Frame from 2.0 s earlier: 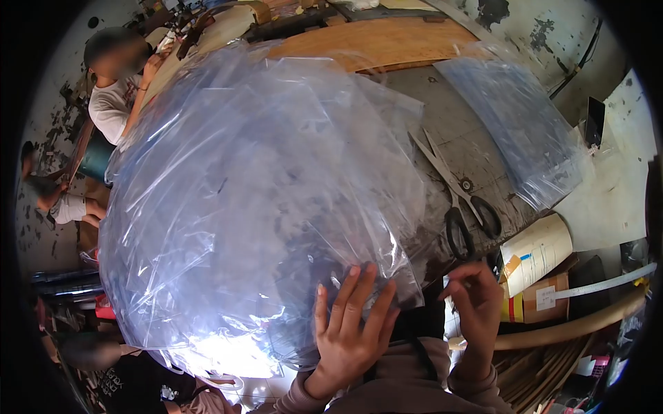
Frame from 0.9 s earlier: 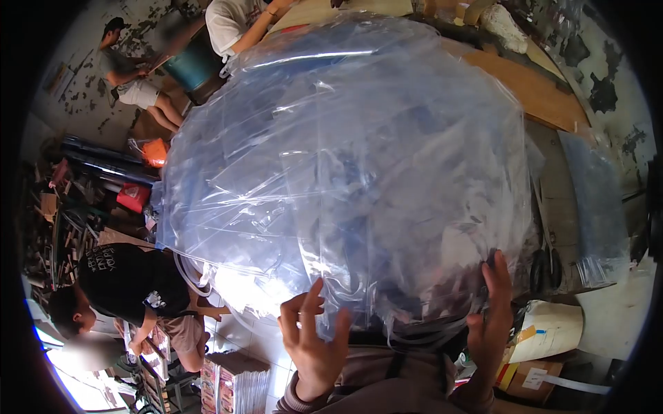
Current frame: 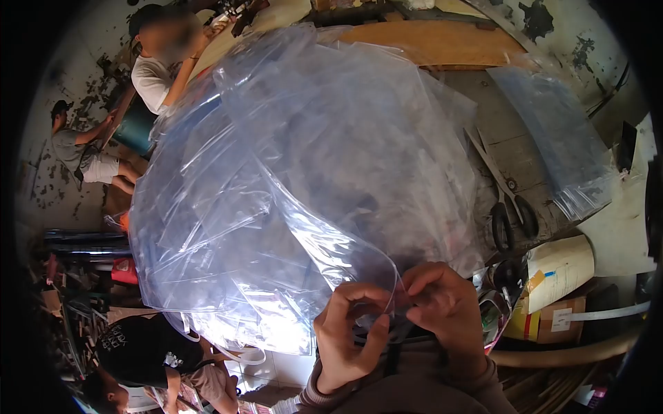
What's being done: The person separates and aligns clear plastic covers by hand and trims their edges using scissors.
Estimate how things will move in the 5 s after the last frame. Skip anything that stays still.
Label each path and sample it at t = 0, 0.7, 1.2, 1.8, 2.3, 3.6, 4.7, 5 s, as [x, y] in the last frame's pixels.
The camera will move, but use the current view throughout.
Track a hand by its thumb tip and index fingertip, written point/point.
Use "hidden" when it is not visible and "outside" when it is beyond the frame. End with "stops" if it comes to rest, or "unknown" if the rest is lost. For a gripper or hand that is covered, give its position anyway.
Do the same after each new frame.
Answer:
clear plastic cover: [337, 176] [344, 179] [369, 198] [378, 196] [377, 192] [364, 188] [515, 197] [553, 215]
left hand: [387, 318]/[375, 296] [378, 317]/[366, 290] [291, 278]/[293, 268] [295, 276]/[297, 265] [295, 275]/[293, 267] [298, 313]/[270, 277] [334, 331]/[295, 279] [330, 331]/[301, 280]
right hand: [404, 313]/[410, 289] [387, 290]/[371, 262] [348, 385]/[337, 316] [404, 295]/[389, 267] [396, 294]/[380, 272] [415, 342]/[424, 274] [583, 151]/[573, 154] [627, 198]/[624, 187]

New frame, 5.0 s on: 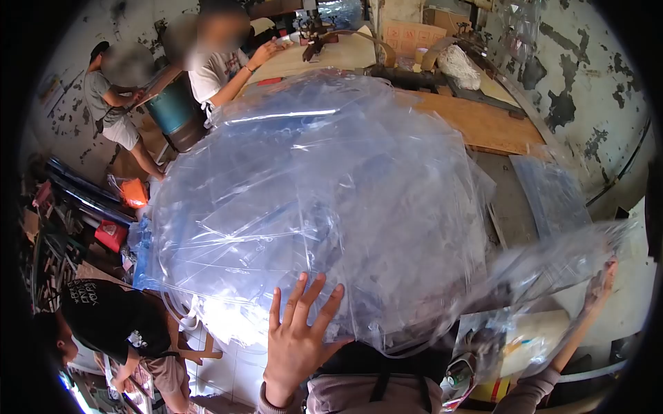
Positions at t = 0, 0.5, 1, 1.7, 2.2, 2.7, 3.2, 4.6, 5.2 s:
clear plastic cover: [539, 285] [554, 229] [549, 220] stops
clear plastic cover: hidden [372, 232] [372, 232] [403, 234] [404, 236] [399, 236] [399, 232] stops
left hand: [346, 345]/[341, 292] [347, 343]/[333, 295] [292, 350]/[273, 289] [439, 354]/[428, 312] [437, 350]/[428, 312] [407, 325]/[421, 304] [421, 334]/[426, 319] [411, 328]/[414, 317] [413, 331]/[411, 319]
right hand: [607, 272]/[605, 263] [592, 268]/[591, 263] [449, 334]/[456, 317] [444, 334]/[437, 317] [444, 334]/[441, 316] [444, 331]/[440, 313] [444, 331]/[441, 313] [435, 332]/[440, 312] [424, 334]/[447, 313]

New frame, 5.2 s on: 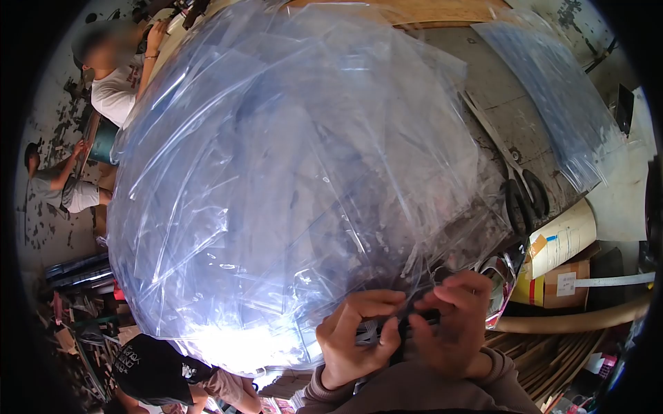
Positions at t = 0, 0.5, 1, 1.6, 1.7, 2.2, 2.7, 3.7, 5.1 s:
black-handled scissors: [512, 162] [512, 162] [512, 162] [512, 162] [512, 162] [513, 166] [524, 188] [451, 295] [446, 290]
clear plastic cover: [316, 197] [316, 193] [315, 180] [303, 180] [302, 177] [296, 178] [292, 183] [290, 186] [293, 180]
left hand: [395, 315]/[386, 303] [417, 324]/[413, 316] [420, 316]/[412, 303] [425, 291]/[426, 278] [426, 286]/[427, 275] [423, 287]/[423, 277] [424, 290]/[423, 276] [424, 297]/[432, 283] [420, 291]/[428, 288]
right hand: [411, 316]/[434, 290] [423, 321]/[439, 266] [421, 319]/[425, 282] [447, 285]/[447, 275] [450, 280]/[451, 273] [511, 216]/[526, 184] [533, 237]/[540, 194] [437, 365]/[437, 323] [443, 358]/[437, 313]

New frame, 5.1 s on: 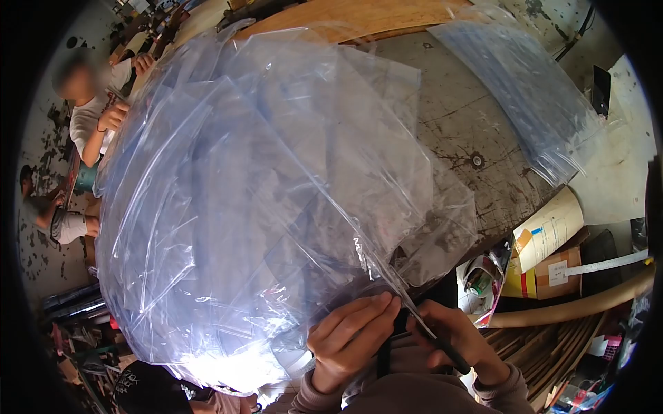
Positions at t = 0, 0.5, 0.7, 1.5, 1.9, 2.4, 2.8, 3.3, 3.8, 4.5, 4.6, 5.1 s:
black-handled scissors: [410, 305] [409, 303] [408, 301] [403, 293] [415, 292] [489, 201] [490, 176] stops
clear plastic cover: [253, 212] [253, 211] [251, 212] [243, 218] [245, 218] [245, 221] [253, 225] [242, 221] [242, 214] [248, 228] [246, 230] [259, 223]
left hand: [386, 307]/[391, 304] [386, 309]/[395, 300] [385, 312]/[395, 303] [386, 307]/[397, 296] [380, 303]/[377, 300] [359, 314]/[333, 301] [356, 322]/[339, 309] [364, 326]/[347, 315] [369, 320]/[359, 320] [363, 335]/[347, 339] [363, 334]/[350, 337] [395, 328]/[402, 332]
right hand: [417, 370]/[410, 326] [412, 371]/[411, 329] [412, 368]/[410, 327] [407, 359]/[409, 318] [418, 358]/[418, 318] [486, 251]/[509, 213] [494, 220]/[508, 186] [383, 329]/[368, 318] [389, 299]/[381, 295] [457, 236]/[462, 234] [468, 245]/[471, 248] [414, 305]/[411, 290]

